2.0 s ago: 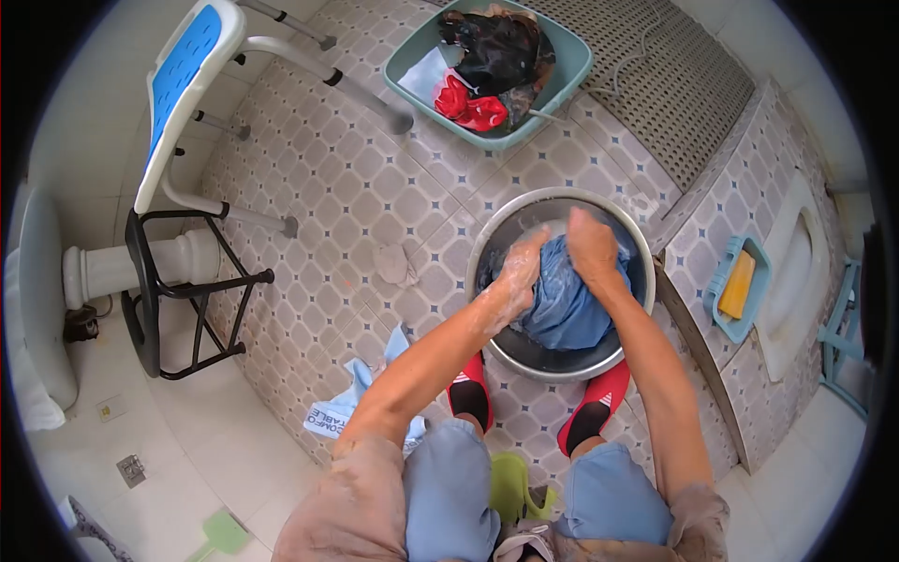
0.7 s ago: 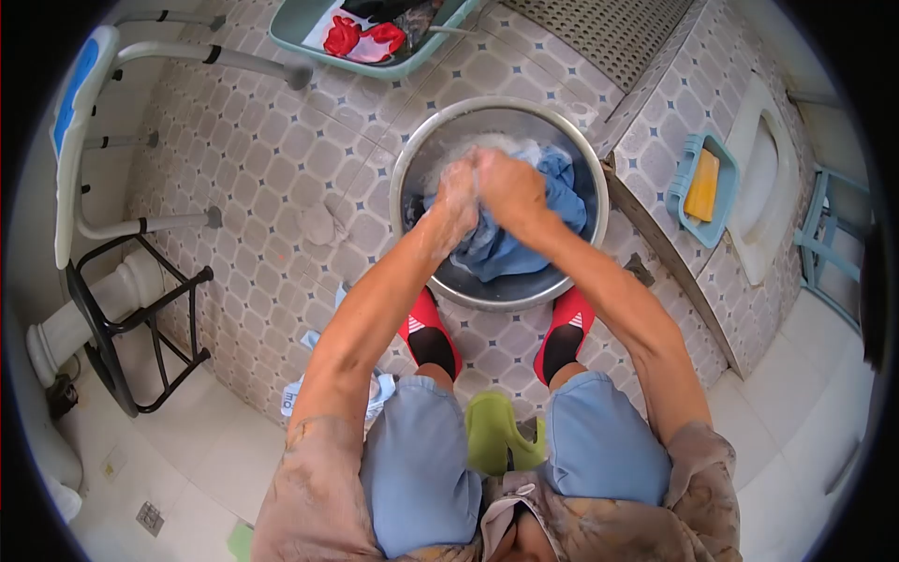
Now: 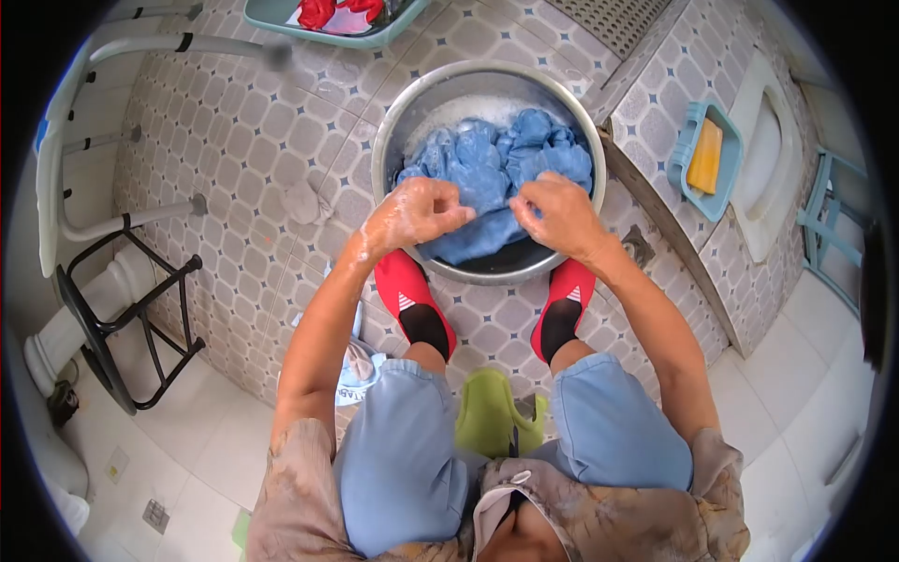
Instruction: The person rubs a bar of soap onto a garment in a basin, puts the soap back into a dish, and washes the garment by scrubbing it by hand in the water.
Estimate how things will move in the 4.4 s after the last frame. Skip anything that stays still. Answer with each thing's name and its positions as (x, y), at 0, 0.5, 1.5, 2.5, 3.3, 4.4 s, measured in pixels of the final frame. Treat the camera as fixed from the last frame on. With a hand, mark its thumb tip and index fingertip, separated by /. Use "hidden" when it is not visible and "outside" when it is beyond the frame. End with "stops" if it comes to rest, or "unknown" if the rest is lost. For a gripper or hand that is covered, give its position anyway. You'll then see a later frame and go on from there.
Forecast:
blue garment: (487, 183) (490, 204) (502, 192) (477, 169) (504, 169) (491, 187)
left hand: (465, 216)/(442, 222) (469, 193)/(470, 155) (463, 135)/(482, 133) (443, 134)/(409, 116) (438, 131)/(459, 130) (469, 234)/(459, 228)
right hand: (522, 194)/(532, 194) (503, 178)/(499, 153) (465, 116)/(477, 118) (485, 105)/(503, 90) (406, 190)/(411, 176) (532, 252)/(532, 230)

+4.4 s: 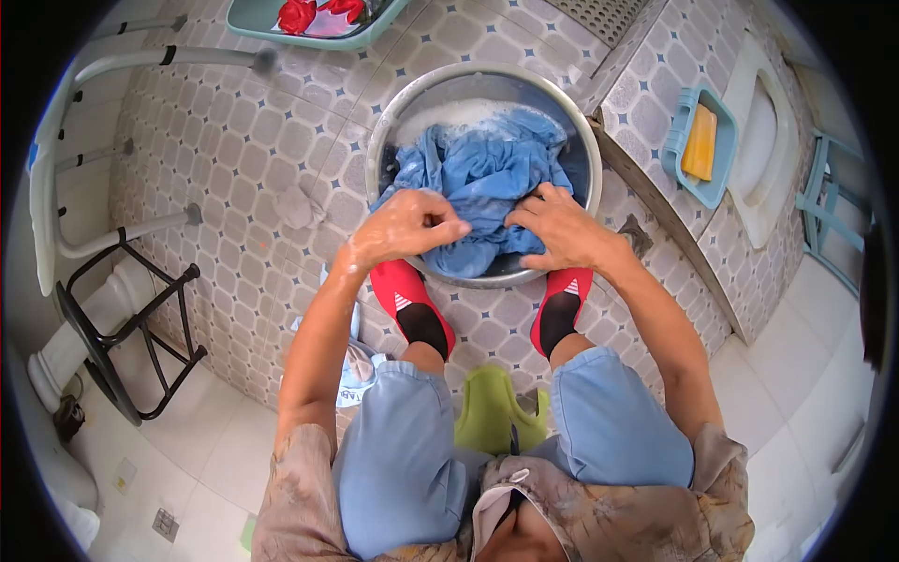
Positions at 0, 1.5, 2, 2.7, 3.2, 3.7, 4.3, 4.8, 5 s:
blue garment: (480, 183) (495, 182) (518, 160) (497, 154) (508, 164) (492, 180) (489, 188) (479, 179) (492, 188)
left hand: (460, 232)/(450, 226) (455, 198)/(460, 181) (456, 204)/(444, 160) (417, 122)/(441, 121) (434, 156)/(463, 153) (429, 136)/(431, 150) (437, 219)/(423, 161) (417, 144)/(413, 135) (454, 188)/(443, 134)
right hand: (525, 247)/(525, 224) (569, 219)/(578, 169) (585, 142)/(563, 119) (449, 217)/(437, 171) (423, 171)/(443, 173) (483, 198)/(451, 122) (479, 248)/(472, 180) (512, 151)/(537, 114) (468, 175)/(470, 107)

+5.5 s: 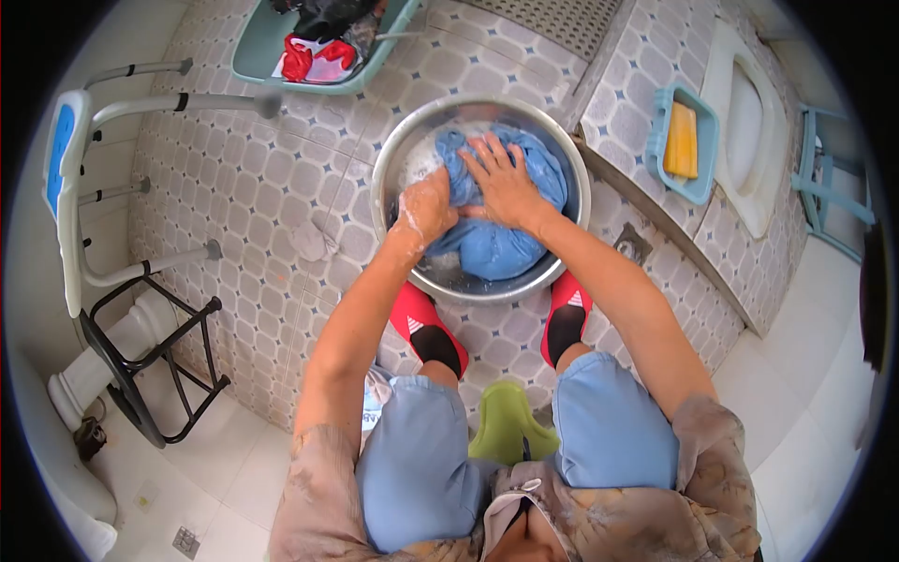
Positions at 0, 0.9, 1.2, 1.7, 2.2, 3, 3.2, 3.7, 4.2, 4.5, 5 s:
blue garment: (499, 208) (473, 198) (484, 206) (498, 224) (484, 220) (501, 200) (497, 226) (495, 227) (500, 228) (490, 214) (486, 217)
left hand: (451, 205)/(442, 178) (414, 165)/(409, 138) (397, 158)/(429, 170) (433, 168)/(452, 171) (457, 158)/(455, 137) (441, 163)/(440, 150) (443, 174)/(456, 158) (452, 173)/(465, 177) (458, 203)/(456, 161) (447, 197)/(407, 186) (437, 198)/(451, 194)
right hand: (465, 210)/(463, 149) (504, 172)/(470, 133) (411, 249)/(411, 221) (435, 177)/(444, 173) (471, 200)/(471, 155) (450, 214)/(438, 208) (429, 177)/(437, 175) (470, 150)/(478, 157) (480, 181)/(475, 158) (488, 172)/(481, 151) (413, 250)/(416, 241)

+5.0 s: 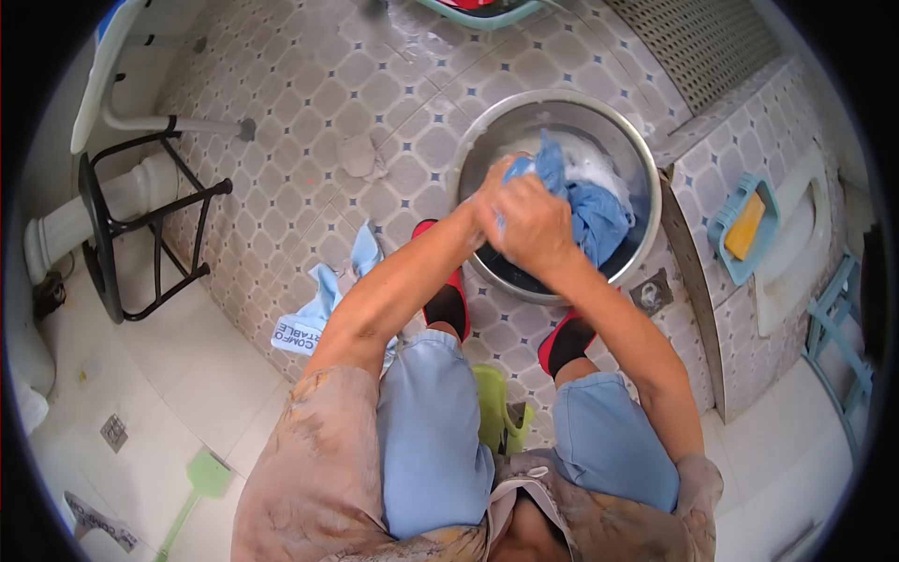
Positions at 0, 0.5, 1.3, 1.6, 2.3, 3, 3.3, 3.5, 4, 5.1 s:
blue garment: (569, 208) (578, 223) (559, 214) (563, 219) (564, 232) (570, 218) (573, 217) (573, 215) (574, 213) (567, 218)
left hand: (528, 168)/(541, 170) (527, 164)/(551, 175) (545, 179)/(540, 135) (534, 140)/(550, 152) (528, 156)/(552, 165) (556, 155)/(551, 136) (574, 172)/(563, 155) (574, 185)/(567, 170) (582, 170)/(576, 165) (532, 122)/(540, 142)
right hand: (487, 207)/(493, 200) (520, 187)/(521, 187) (571, 173)/(581, 157) (525, 200)/(521, 191) (541, 172)/(547, 178) (596, 170)/(590, 158) (615, 167)/(601, 148) (626, 162)/(614, 142) (627, 152)/(607, 141) (529, 203)/(551, 193)

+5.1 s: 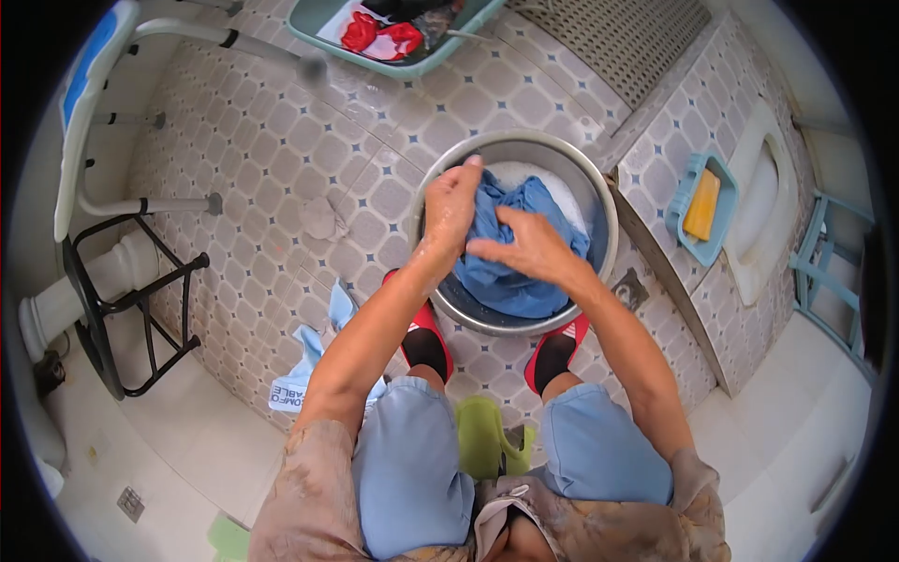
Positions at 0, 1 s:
left hand: (467, 160)/(480, 178) (463, 183)/(488, 184)
right hand: (476, 240)/(499, 225) (462, 195)/(484, 200)

